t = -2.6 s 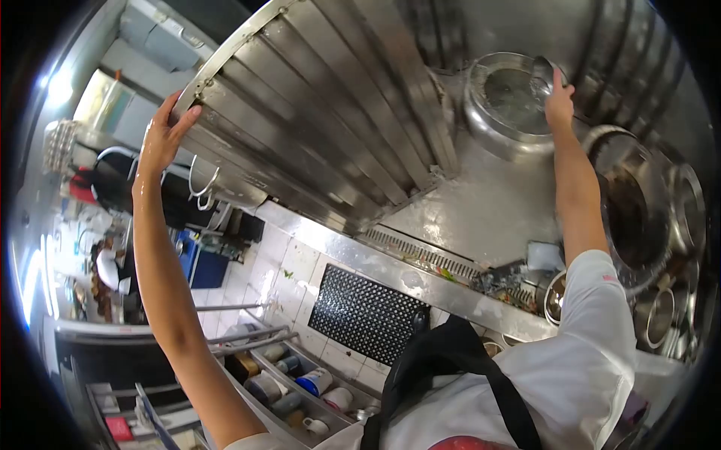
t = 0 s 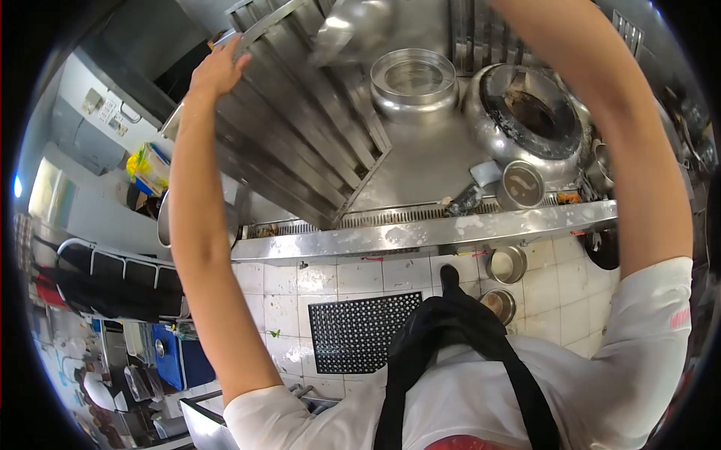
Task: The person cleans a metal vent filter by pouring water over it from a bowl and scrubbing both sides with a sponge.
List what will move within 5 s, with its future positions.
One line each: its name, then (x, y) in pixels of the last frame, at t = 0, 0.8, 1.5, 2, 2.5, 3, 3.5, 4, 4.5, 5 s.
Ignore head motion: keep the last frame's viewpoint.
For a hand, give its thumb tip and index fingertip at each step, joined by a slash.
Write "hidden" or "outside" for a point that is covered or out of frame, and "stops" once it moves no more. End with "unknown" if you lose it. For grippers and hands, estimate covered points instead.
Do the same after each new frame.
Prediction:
steel baffle vent filter: (299, 124) (302, 119) (315, 100) (311, 110) (307, 119) (298, 104) (338, 118) (441, 123) (436, 126) (379, 99)
small steel bowl: (353, 30) (420, 65) (407, 26) (410, 41) (413, 53) (415, 65) stops
left hand: (248, 56)/(239, 35) (196, 86)/(184, 98) (277, 37)/(263, 20) unknown
right hand: outside (431, 64)/(434, 57) (433, 5)/(436, 4) unknown

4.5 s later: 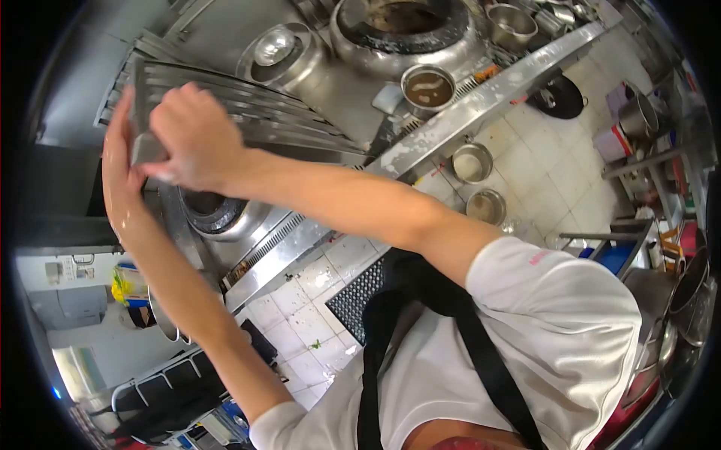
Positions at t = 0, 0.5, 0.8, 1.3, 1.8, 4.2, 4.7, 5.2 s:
steel baffle vent filter: (254, 112) (220, 117) (198, 89) (132, 167) (146, 202) hidden (186, 158) (193, 120)
gray-green scouring sponge: (389, 98) (379, 99) (374, 99) (211, 261) hidden hidden (238, 157) (259, 170)
left hand: (126, 102)/(143, 92) (126, 151)/(136, 134) (123, 127)/(135, 103) (103, 159)/(111, 145) (117, 173)/(121, 152) unknown
right hand: (155, 175)/(166, 137) (369, 104)/(362, 97) (380, 97)/(374, 89) (208, 257)/(206, 251) (141, 264)/(136, 254) unknown

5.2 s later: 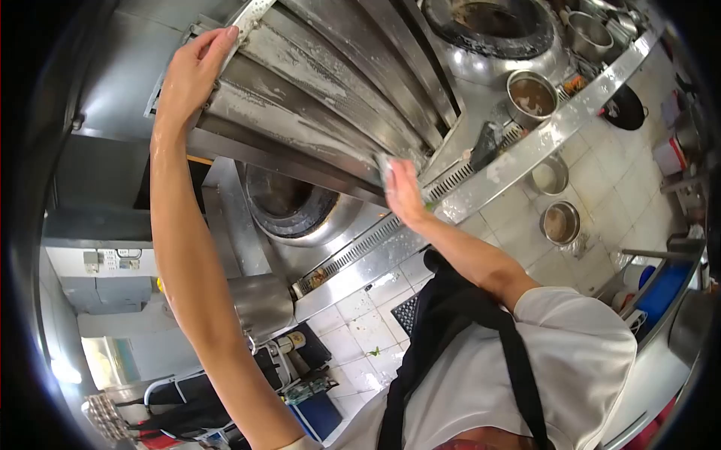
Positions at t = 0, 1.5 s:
gray-green scouring sponge: (389, 171) (345, 154)
left hand: (234, 32)/(232, 39) (219, 62)/(203, 81)
right hand: (381, 169)/(380, 157) (338, 160)/(336, 149)

